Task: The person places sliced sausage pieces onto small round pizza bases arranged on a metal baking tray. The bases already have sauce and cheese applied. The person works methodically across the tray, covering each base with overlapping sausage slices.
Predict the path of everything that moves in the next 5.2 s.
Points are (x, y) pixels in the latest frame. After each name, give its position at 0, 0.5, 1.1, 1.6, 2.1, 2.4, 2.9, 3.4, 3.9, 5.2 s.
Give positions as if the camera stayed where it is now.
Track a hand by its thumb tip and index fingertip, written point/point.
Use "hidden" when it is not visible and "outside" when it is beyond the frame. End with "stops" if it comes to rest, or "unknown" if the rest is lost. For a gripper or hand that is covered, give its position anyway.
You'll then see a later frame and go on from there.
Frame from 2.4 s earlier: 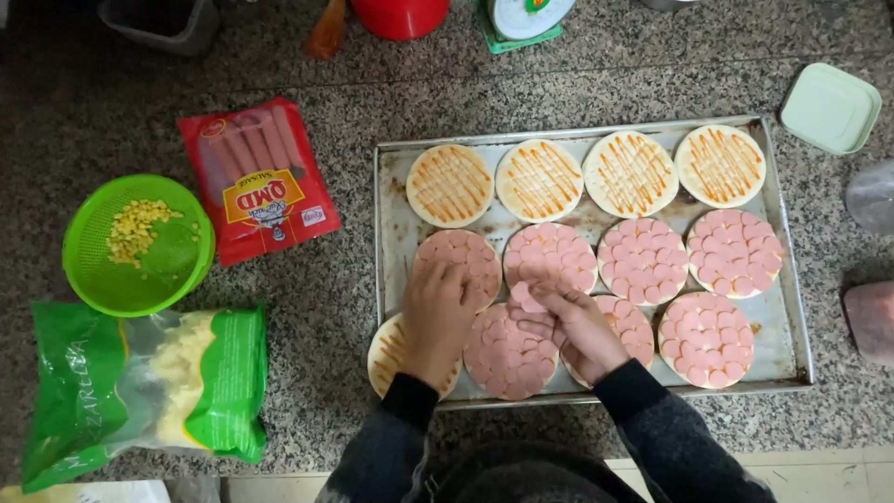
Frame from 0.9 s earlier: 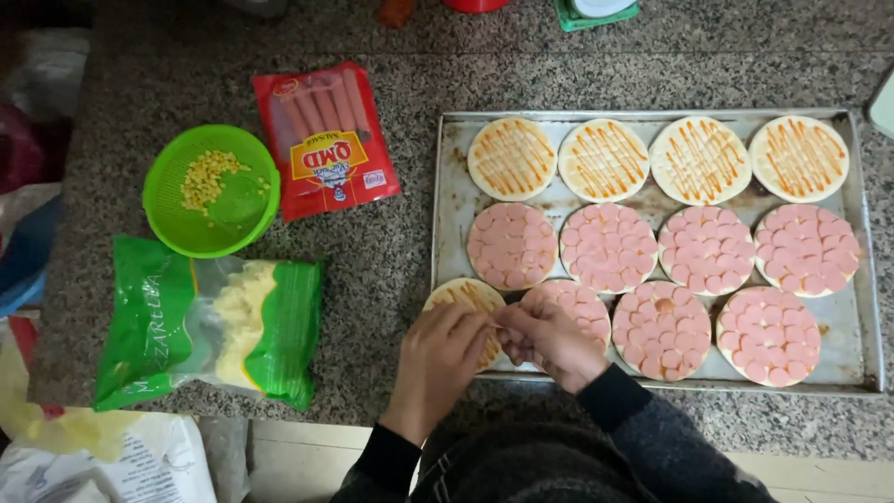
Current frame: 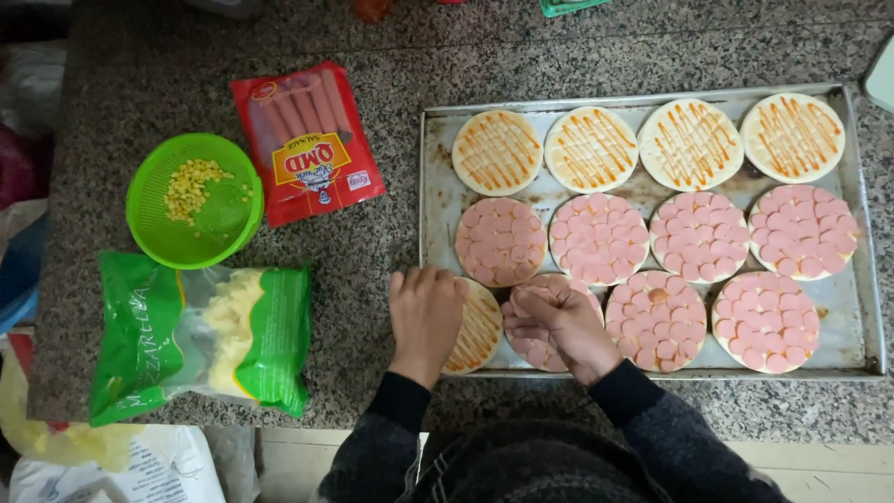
handful of pink sausage slices: (531, 303) (513, 309) (499, 323) (515, 316) (515, 315) (510, 314) (511, 331) (513, 320) (511, 326) (509, 337)
left hand: (462, 281)/(447, 293) (485, 296)/(486, 299) (474, 315)/(471, 322) (461, 303)/(453, 314) (456, 293)/(448, 307) (488, 304)/(483, 313) (495, 324)/(495, 327) (464, 333)/(459, 334) (461, 313)/(450, 322) (453, 334)/(447, 351)
right hand: (518, 296)/(515, 300) (518, 291)/(502, 297) (497, 307)/(487, 314) (510, 306)/(505, 308) (518, 298)/(508, 300) (516, 299)/(503, 302) (507, 304)/(494, 311) (514, 307)/(503, 310) (514, 317)/(506, 316) (502, 334)/(502, 340)

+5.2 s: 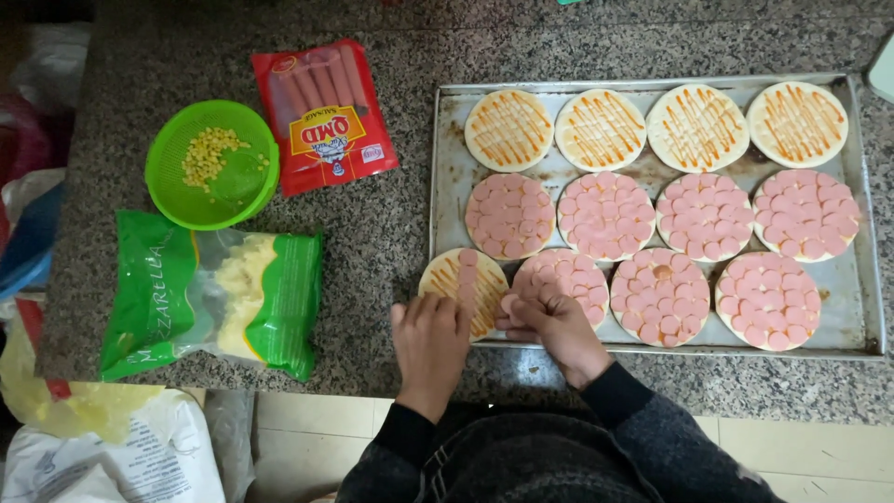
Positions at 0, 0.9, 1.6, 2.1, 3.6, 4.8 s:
handful of pink sausage slices: (515, 306) (519, 314) (503, 310) (508, 301) (505, 274) (502, 292)
left hand: (461, 301)/(454, 317) (455, 330)/(457, 319) (480, 322)/(474, 325) (492, 298)/(495, 286) (449, 253)/(441, 259) (481, 277)/(478, 279)
right hand: (509, 303)/(508, 310) (515, 303)/(505, 304) (509, 303)/(494, 295) (515, 273)/(491, 283) (503, 270)/(500, 270) (485, 263)/(496, 287)

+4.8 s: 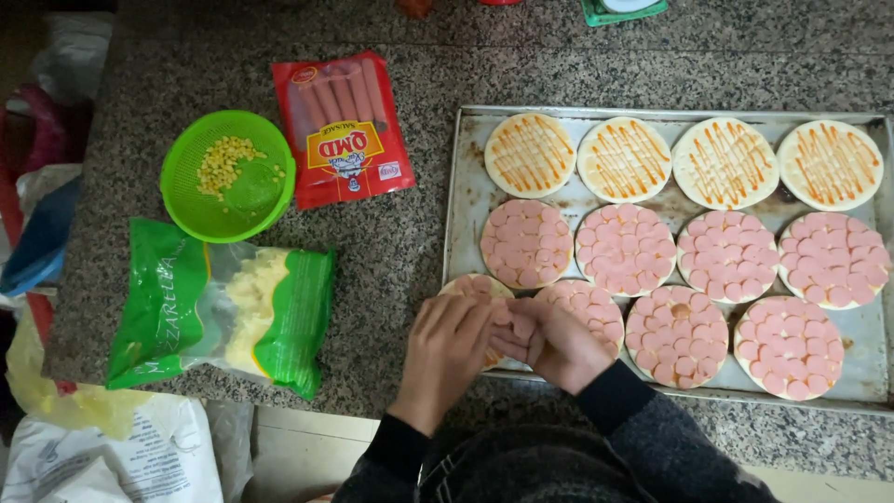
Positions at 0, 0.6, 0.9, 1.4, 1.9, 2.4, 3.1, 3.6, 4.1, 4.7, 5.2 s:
handful of pink sausage slices: (514, 328) (511, 306) (506, 305) (500, 308) (484, 322) (492, 319) (484, 328) (486, 345) (492, 335) (489, 339) (479, 342)
left hand: (494, 312)/(491, 314) (451, 296)/(442, 298) (448, 291)/(439, 300) (459, 295)/(448, 301) (468, 318)/(466, 320) (437, 312)/(435, 316) (474, 320)/(471, 310) (472, 337)/(471, 341) (420, 339)/(415, 341) (436, 330)/(430, 338) (448, 346)/(446, 343)
right hand: (499, 297)/(509, 323) (505, 303)/(505, 306) (502, 302)/(502, 307) (503, 297)/(498, 303) (485, 315)/(478, 316) (494, 317)/(488, 312) (487, 326)/(480, 321) (483, 324)/(471, 335) (487, 328)/(484, 327) (484, 332)/(483, 332) (478, 339)/(472, 337)

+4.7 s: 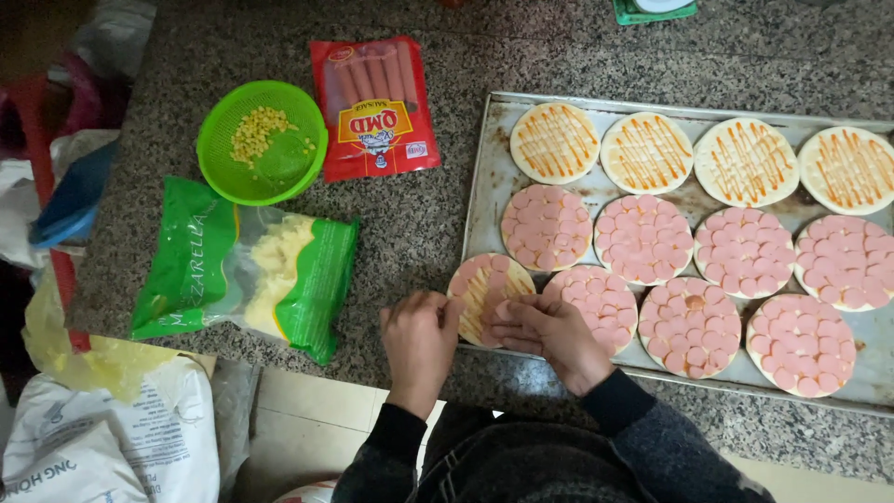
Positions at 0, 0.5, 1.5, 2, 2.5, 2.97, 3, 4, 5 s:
handful of pink sausage slices: (506, 314) (497, 315) (500, 308) (491, 299) (498, 300) (506, 302) (506, 302) (503, 307) (502, 314)
left hand: (455, 301)/(448, 308) (467, 315)/(464, 314) (432, 292)/(433, 285) (477, 307)/(471, 302) (483, 311)/(482, 306) (458, 311)/(457, 308) (463, 311)/(463, 307) (439, 296)/(428, 306) (458, 317)/(451, 328)
right hand: (502, 306)/(499, 308) (496, 311)/(490, 311) (497, 302)/(492, 303) (487, 302)/(487, 281) (487, 313)/(490, 293) (507, 297)/(505, 295) (505, 298)/(504, 296) (505, 304)/(495, 305) (517, 311)/(499, 297)

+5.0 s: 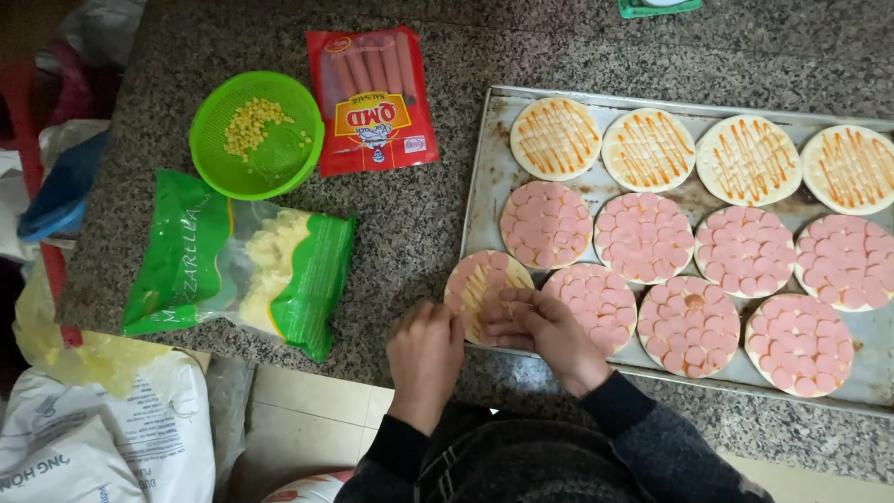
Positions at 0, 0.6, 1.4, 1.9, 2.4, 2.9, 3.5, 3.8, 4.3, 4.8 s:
handful of pink sausage slices: (500, 313) (508, 322) (509, 335) (498, 334) (497, 328) (494, 330) (524, 312) (523, 312) (530, 301) (520, 295)
left hand: (455, 315)/(448, 326) (489, 321)/(493, 303) (489, 341)/(509, 317) (482, 326)/(477, 325) (485, 323)/(482, 325) (475, 324)/(476, 322) (478, 334)/(464, 344) (468, 331)/(457, 342) (456, 327)/(443, 350) (513, 290)/(507, 278)
right hand: (515, 310)/(497, 296) (516, 298)/(489, 290) (503, 317)/(485, 302) (497, 323)/(477, 315) (491, 324)/(477, 316) (484, 327)/(477, 321) (526, 300)/(512, 300) (524, 305)/(511, 300) (528, 294)/(516, 281) (527, 284)/(509, 274)

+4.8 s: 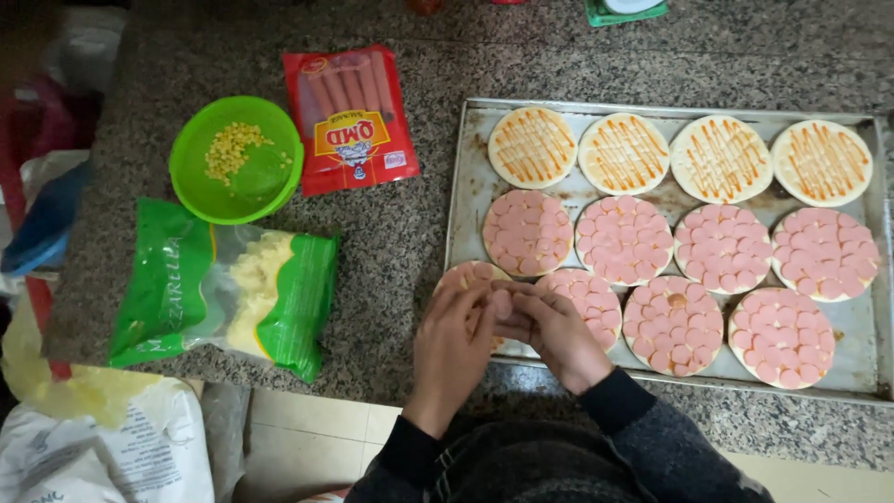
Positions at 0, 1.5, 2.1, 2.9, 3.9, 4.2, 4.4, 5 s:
left hand: (494, 302)/(489, 290) (506, 317)/(507, 314) (475, 288)/(475, 290) (461, 271)/(453, 289) (465, 305)/(460, 308) (463, 297)/(452, 301) (467, 293)/(452, 300) (449, 314)/(442, 315)
right hand: (510, 294)/(493, 285) (510, 288)/(505, 294) (509, 282)/(507, 285) (509, 294)/(502, 287) (514, 310)/(512, 288) (510, 309)/(507, 295) stops

